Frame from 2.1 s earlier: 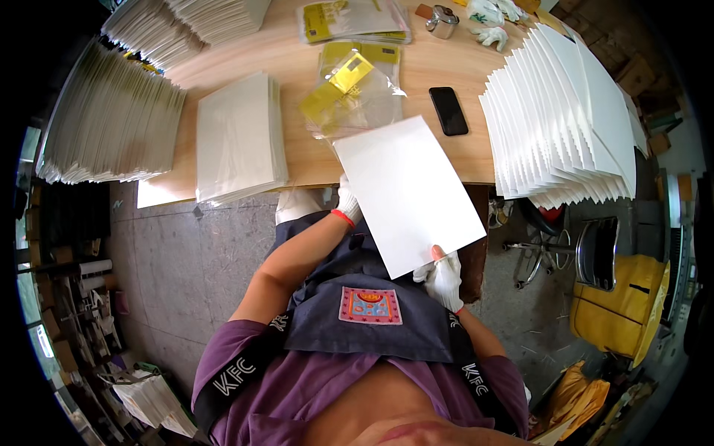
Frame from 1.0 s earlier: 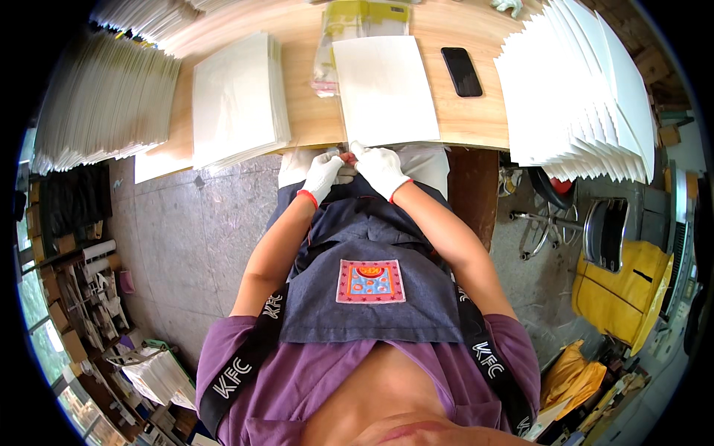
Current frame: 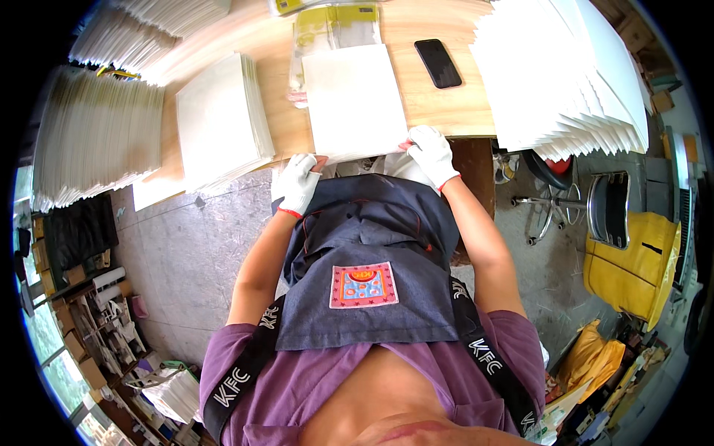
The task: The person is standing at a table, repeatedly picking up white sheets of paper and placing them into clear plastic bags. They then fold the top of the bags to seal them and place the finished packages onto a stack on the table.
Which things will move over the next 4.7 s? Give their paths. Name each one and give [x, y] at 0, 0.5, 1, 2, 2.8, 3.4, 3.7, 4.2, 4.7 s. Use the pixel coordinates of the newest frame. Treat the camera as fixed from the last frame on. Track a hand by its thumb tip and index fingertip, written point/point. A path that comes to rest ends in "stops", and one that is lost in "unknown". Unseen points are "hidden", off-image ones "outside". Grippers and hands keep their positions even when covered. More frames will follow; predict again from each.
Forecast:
white paper sheet: [355, 100] [343, 99] [206, 116] [216, 123] stops
clear plastic bag: [355, 100] [343, 99] [206, 116] [216, 123] stops
white paper sheet: hidden hidden hidden [609, 44] [614, 64] [634, 77] [527, 85] [409, 160] [406, 130]
clear plastic bag: hidden hidden [334, 71] [339, 60] [337, 50] [348, 71] [333, 63] [332, 67] [331, 59]
left hand: [322, 164]/[320, 162] [302, 152]/[300, 137] [186, 183]/[178, 168] [348, 120]/[348, 99] [333, 106]/[335, 89] [351, 122]/[352, 109] [336, 95]/[329, 76] [328, 109]/[332, 98] [316, 106]/[332, 92]
right hand: [404, 148]/[410, 141] [407, 138]/[411, 146] [266, 141]/[271, 146] [619, 88]/[622, 76] [647, 140]/[639, 138] [652, 141]/[647, 131] [609, 167]/[600, 140] [474, 181]/[462, 163] [453, 174]/[449, 163]

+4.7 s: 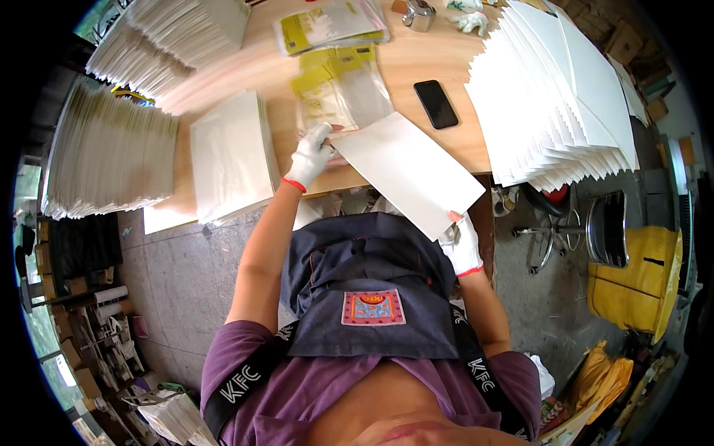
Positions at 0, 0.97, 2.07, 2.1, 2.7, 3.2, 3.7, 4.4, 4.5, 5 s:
white paper sheet: [408, 172] [364, 135] [359, 141] [356, 141] [349, 150] [229, 151] [233, 156] stops
clear plastic bag: [340, 103] [362, 133] [359, 142] [356, 142] [349, 150] [228, 151] [233, 156] stops
white paper sheet: hidden hidden hidden hidden hidden hidden [596, 82] [598, 85] [605, 99] [617, 119]
clear plastic bag: hidden hidden hidden hidden hidden [340, 100] [340, 100] [354, 107] stops
left hand: [325, 147]/[341, 134] [371, 199]/[375, 193] [320, 210]/[321, 201] [324, 210]/[327, 201] [316, 203]/[312, 196] [200, 213]/[197, 201] [214, 215]/[194, 203] [350, 162]/[353, 149] [343, 160]/[347, 147] [327, 147]/[333, 138]
right hand: [452, 213]/[449, 202] [397, 190]/[389, 184] [465, 263]/[468, 250] [457, 248]/[460, 235] [413, 184]/[413, 191] [278, 181]/[286, 187] [527, 118]/[531, 104] [623, 143]/[630, 131] [625, 172]/[632, 162] [631, 182]/[627, 174]

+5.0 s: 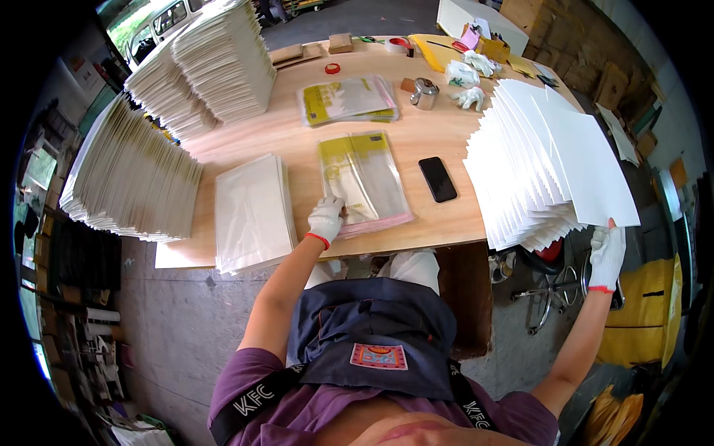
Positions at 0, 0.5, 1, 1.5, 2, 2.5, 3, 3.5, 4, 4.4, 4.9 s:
white paper sheet: [591, 167] [405, 270] [414, 247] [408, 250] [375, 208] [374, 207] [370, 212] [372, 211] [372, 214] [372, 210] [376, 208]
clear plastic bag: [361, 181] [360, 181] [361, 176] [358, 178] [373, 205] [375, 208] [370, 214] [372, 212] [372, 215] [372, 211] [376, 209]
left hand: [337, 217]/[342, 208] [340, 216]/[342, 211] [342, 219]/[356, 210] [356, 231]/[366, 224] [374, 274]/[379, 269] [345, 269]/[352, 269] [334, 275]/[337, 270] [341, 269]/[346, 268] [340, 271]/[344, 272] [338, 268]/[343, 265] [347, 265]/[354, 267]
right hand: [611, 220]/[606, 215] [468, 280]/[457, 271] [455, 283]/[451, 277] [447, 288]/[438, 280] [404, 261]/[395, 255] [360, 273]/[361, 266] [417, 267]/[413, 265] [369, 270]/[370, 265] [396, 273]/[390, 267] [359, 276]/[363, 271] [359, 272]/[360, 266]

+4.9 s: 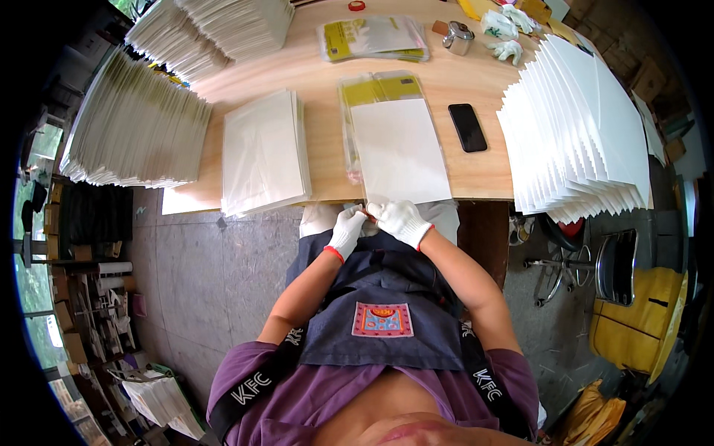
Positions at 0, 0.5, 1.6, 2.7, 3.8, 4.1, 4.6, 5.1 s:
white paper sheet: [399, 152] [396, 162] [346, 155] [263, 154] stops
clear plastic bag: [399, 153] [396, 164] [346, 155] [263, 154] stops
white paper sheet: hidden hidden [610, 121] [610, 121] [426, 220] [437, 200] [436, 197] [418, 208]
left hand: [364, 210]/[371, 213] [356, 220]/[359, 225] [301, 204]/[299, 193] [292, 243]/[287, 228] [363, 164]/[368, 157] [364, 160]/[379, 153] [374, 171]/[369, 153] [402, 192]/[399, 178]
right hand: [375, 219]/[377, 212] [501, 286]/[501, 284] [396, 202]/[390, 197] [650, 191]/[643, 205] [487, 237]/[479, 226] [480, 241]/[475, 232] [479, 239]/[473, 234] [462, 240]/[456, 233]

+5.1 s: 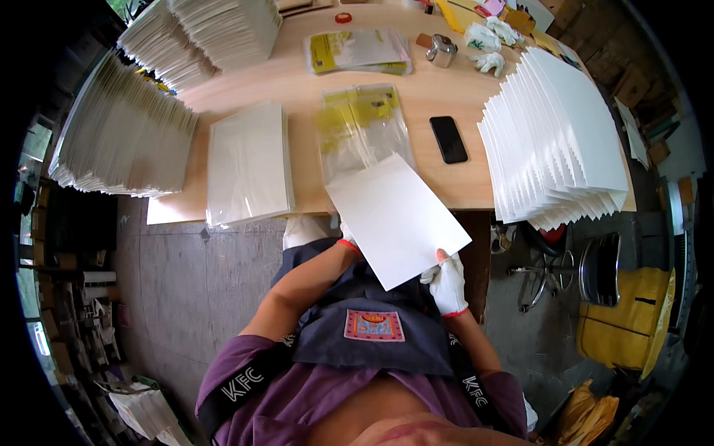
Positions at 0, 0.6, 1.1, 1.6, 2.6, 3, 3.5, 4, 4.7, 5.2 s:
white paper sheet: [398, 219] [379, 162] [376, 161] [380, 162] [373, 166] [367, 154] [246, 162] stops
clear plastic bag: [364, 139] [378, 160] [376, 163] [380, 164] [373, 166] [367, 154] [246, 162] stops
white paper sheet: hidden hidden hidden hidden hidden hidden [586, 125] [586, 125] [599, 164] [406, 234]
clear plastic bag: hidden hidden hidden hidden hidden hidden [371, 160] [371, 160] [367, 141] [363, 134]
left hand: [383, 204]/[380, 190] [377, 231]/[381, 226] [339, 226]/[347, 226] [346, 226]/[352, 225] [336, 216]/[329, 202] [327, 196]/[326, 181] [213, 220]/[209, 206] [325, 245]/[329, 226] [349, 190]/[352, 180] [333, 180]/[342, 171]
right hand: [442, 249]/[436, 243] [409, 221]/[401, 212] [352, 228]/[352, 219] [475, 274]/[477, 276] [417, 196]/[427, 197] [415, 202]/[408, 201] [283, 192]/[290, 201] [604, 194]/[591, 198] [607, 216]/[605, 206] [454, 254]/[447, 247]

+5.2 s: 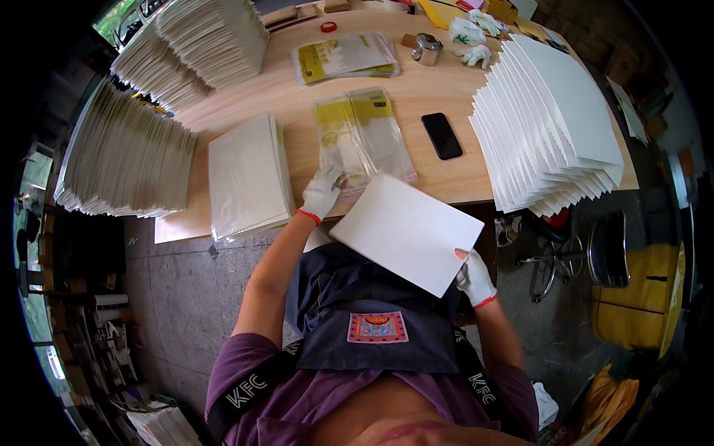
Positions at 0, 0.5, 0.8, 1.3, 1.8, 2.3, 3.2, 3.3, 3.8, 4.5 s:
white paper sheet: [408, 232] [416, 209] [405, 213] [378, 180] [368, 170] [367, 172] [359, 169] [359, 170] [359, 157] [360, 148]
clear plastic bag: [359, 138] [359, 133] [355, 136] [374, 175] [368, 171] [367, 174] [359, 169] [359, 170] [359, 157] [358, 148]
left hand: [334, 185]/[342, 176] [338, 182]/[351, 171] [359, 185]/[332, 171] [383, 233]/[386, 227] [345, 233]/[350, 234] [339, 235]/[343, 236] [323, 216]/[320, 219] [319, 218]/[318, 223] [334, 206]/[344, 214] [323, 175]/[322, 170]
right hand: [457, 248]/[450, 242] [455, 244]/[448, 239] [444, 253]/[437, 250] [407, 228]/[400, 221] [359, 237]/[358, 231] [498, 245]/[495, 249] [412, 191]/[419, 189] [416, 191]/[422, 188] [415, 194]/[405, 201] [413, 189]/[409, 192]

